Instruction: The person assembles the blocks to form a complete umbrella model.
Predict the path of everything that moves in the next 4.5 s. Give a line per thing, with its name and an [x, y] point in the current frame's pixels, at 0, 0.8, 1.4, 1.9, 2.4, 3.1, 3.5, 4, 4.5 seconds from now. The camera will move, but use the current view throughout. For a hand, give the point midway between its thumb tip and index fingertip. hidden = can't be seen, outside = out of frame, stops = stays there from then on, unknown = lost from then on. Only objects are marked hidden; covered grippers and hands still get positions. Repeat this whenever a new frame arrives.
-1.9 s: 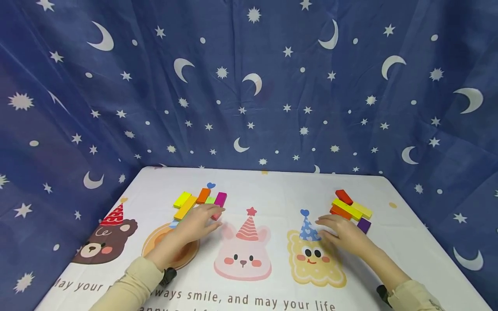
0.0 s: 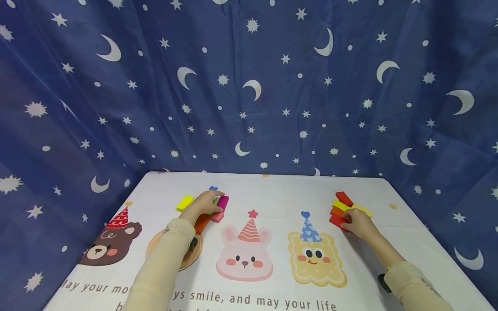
magenta block: [223, 203] [222, 202] [225, 202] [230, 207] [236, 215] [250, 232] [261, 238] [266, 242] [266, 243]
red block: [337, 221] [337, 220] [338, 220] [331, 217] [321, 219] [312, 224] [305, 230] [295, 242] [280, 261]
left hand: [223, 201] [224, 203] [227, 197] [232, 203] [238, 210] [252, 227] [261, 233] [266, 237] [265, 239]
right hand: [342, 223] [340, 224] [336, 215] [328, 212] [320, 213] [311, 218] [304, 224] [293, 236] [278, 254]

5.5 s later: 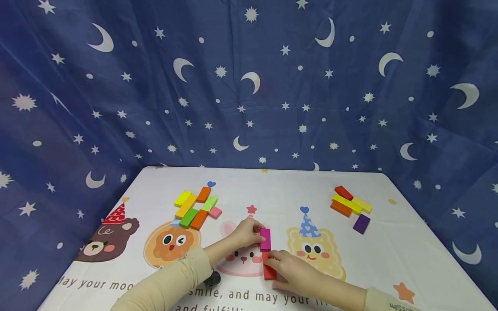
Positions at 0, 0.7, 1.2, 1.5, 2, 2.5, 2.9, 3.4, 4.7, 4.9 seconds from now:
left hand: [264, 235] [266, 234] [266, 234] [265, 235] [265, 235] [266, 239] [265, 244] [263, 256] [259, 261] [260, 261]
right hand: [266, 274] [263, 269] [264, 267] [265, 269] [267, 268] [270, 265] [273, 271] [269, 269] [267, 258] [267, 258]

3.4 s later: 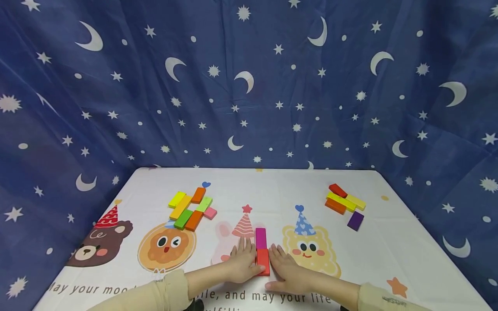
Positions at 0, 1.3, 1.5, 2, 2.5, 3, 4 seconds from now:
right hand: [265, 268] [263, 258] stops

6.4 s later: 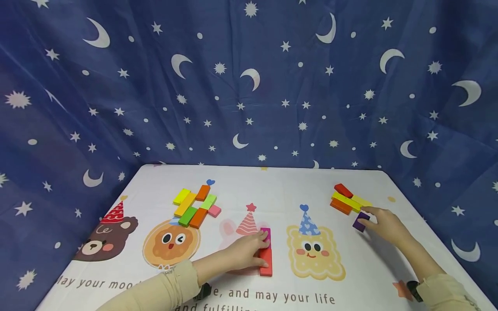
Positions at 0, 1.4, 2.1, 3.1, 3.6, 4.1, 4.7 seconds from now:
dark purple block: [361, 221] [362, 221] [361, 221] [336, 215] [312, 208] [297, 205] [282, 207]
right hand: [359, 217] [364, 223] [364, 225] [337, 217] [314, 211] [297, 206] [284, 207]

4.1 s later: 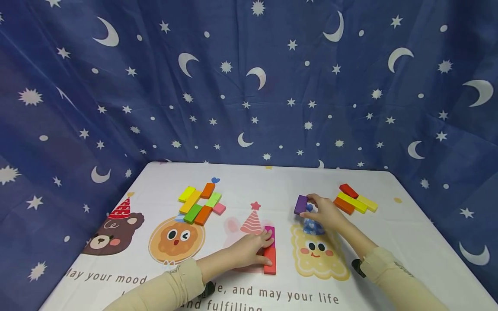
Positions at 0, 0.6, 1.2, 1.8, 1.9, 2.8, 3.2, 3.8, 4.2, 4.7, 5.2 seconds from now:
dark purple block: [301, 205] [287, 206] [275, 211] [271, 213] stops
right hand: [302, 206] [288, 207] [276, 210] [272, 209] [272, 210] [271, 216] [271, 216] [271, 216] [272, 216] [279, 210] [296, 205]

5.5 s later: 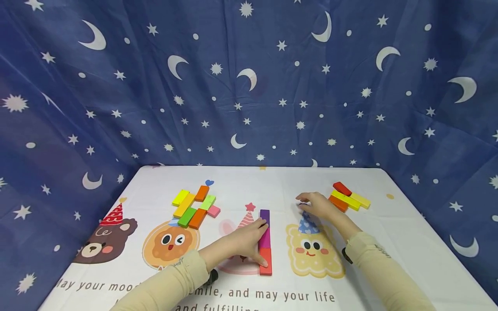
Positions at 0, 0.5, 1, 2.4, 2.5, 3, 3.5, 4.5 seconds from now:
right hand: [297, 203] [312, 200] [328, 200] [356, 206] [355, 205] [354, 205] [356, 204] [360, 199]

